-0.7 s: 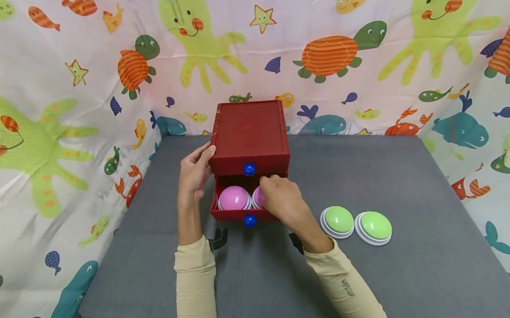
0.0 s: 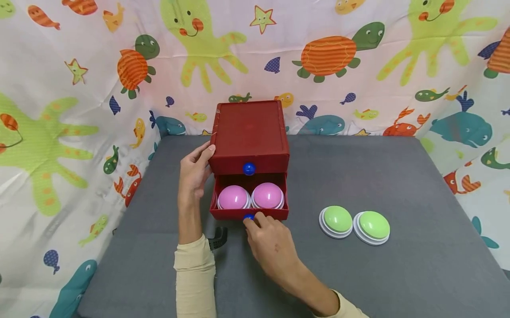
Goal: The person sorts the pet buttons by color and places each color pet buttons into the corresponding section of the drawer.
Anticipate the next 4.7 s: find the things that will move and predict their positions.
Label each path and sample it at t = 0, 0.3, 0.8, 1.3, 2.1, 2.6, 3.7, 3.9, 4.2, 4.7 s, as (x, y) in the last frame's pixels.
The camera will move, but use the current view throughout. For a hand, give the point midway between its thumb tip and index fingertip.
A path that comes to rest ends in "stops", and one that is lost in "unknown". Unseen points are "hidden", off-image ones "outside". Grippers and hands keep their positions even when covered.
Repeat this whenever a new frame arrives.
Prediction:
red drawer with blue knob: (249, 201) (251, 199) (250, 184) stops
red drawer with blue knob: hidden hidden hidden (249, 194) (251, 195) (251, 204) (252, 212) stops
right hand: (249, 225) (248, 218) (248, 190) (253, 187) (252, 204) (250, 223) (266, 222) (299, 204) (319, 214) (324, 217)

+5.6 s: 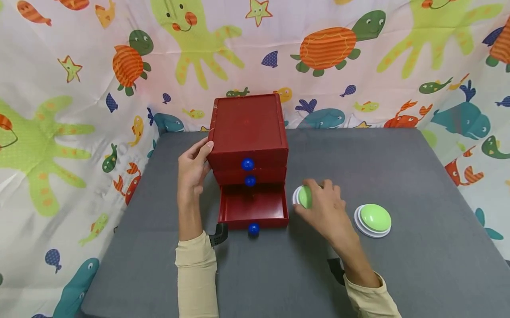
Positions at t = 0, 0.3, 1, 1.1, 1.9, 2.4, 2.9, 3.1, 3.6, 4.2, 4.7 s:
green pet button: (307, 198) (268, 198) (241, 205) (239, 206) (237, 211) stops
green pet button: (373, 220) (373, 220) (373, 220) (373, 220) (373, 220) (373, 220) (373, 220) (374, 221) (372, 220) (330, 198) (272, 198)
right hand: (301, 195) (263, 195) (235, 205) (233, 207) (233, 208) (280, 191) (347, 202) (356, 206) (367, 211) (323, 195) (269, 196)

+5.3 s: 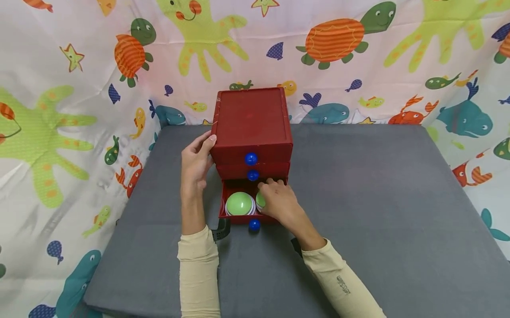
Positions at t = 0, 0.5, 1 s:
right hand: (262, 200) (262, 199) (257, 222)

